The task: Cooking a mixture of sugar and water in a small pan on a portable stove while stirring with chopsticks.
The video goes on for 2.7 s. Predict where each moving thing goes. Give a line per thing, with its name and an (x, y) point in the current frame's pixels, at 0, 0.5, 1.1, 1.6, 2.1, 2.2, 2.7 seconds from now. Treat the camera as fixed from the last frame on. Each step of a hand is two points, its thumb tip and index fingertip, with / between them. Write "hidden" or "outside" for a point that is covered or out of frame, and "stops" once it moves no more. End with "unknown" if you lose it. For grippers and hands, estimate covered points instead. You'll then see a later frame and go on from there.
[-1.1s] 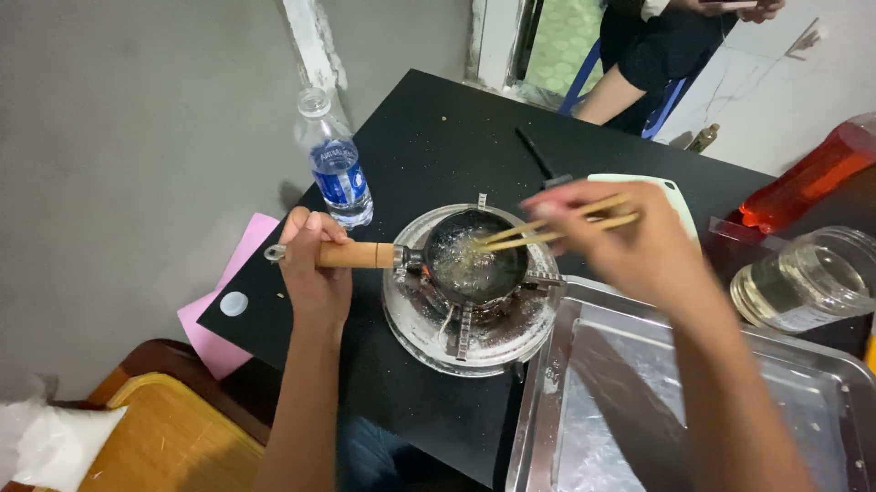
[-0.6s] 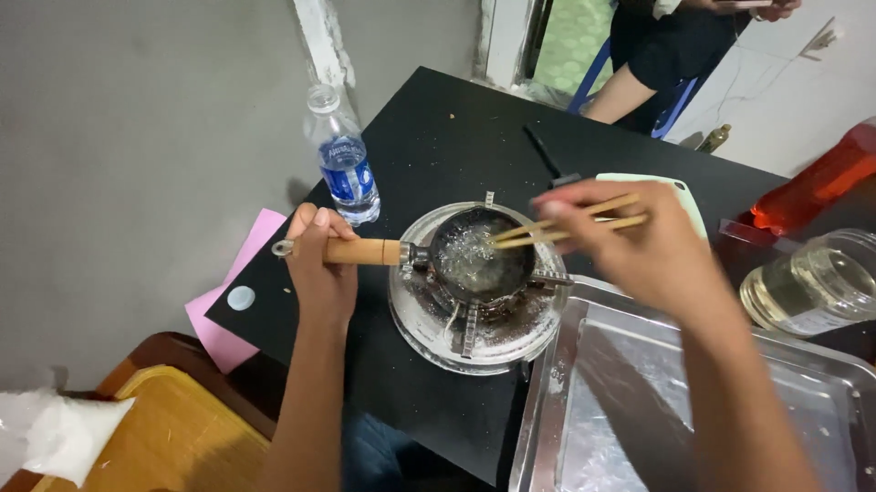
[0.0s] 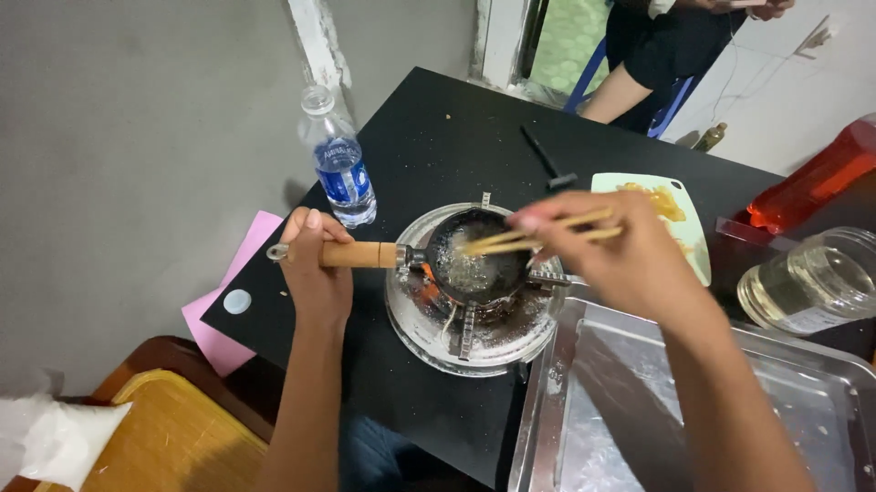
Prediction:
pair of wooden chopsticks: (543, 235) (577, 224) (579, 254) (526, 277) (553, 249) (534, 274) (537, 256)
right hand: (536, 231)/(521, 220) (554, 214)/(538, 214) (542, 259)/(538, 246) (508, 297)/(493, 278) (529, 266)/(511, 252) (522, 283)/(502, 267) (524, 275)/(507, 264)

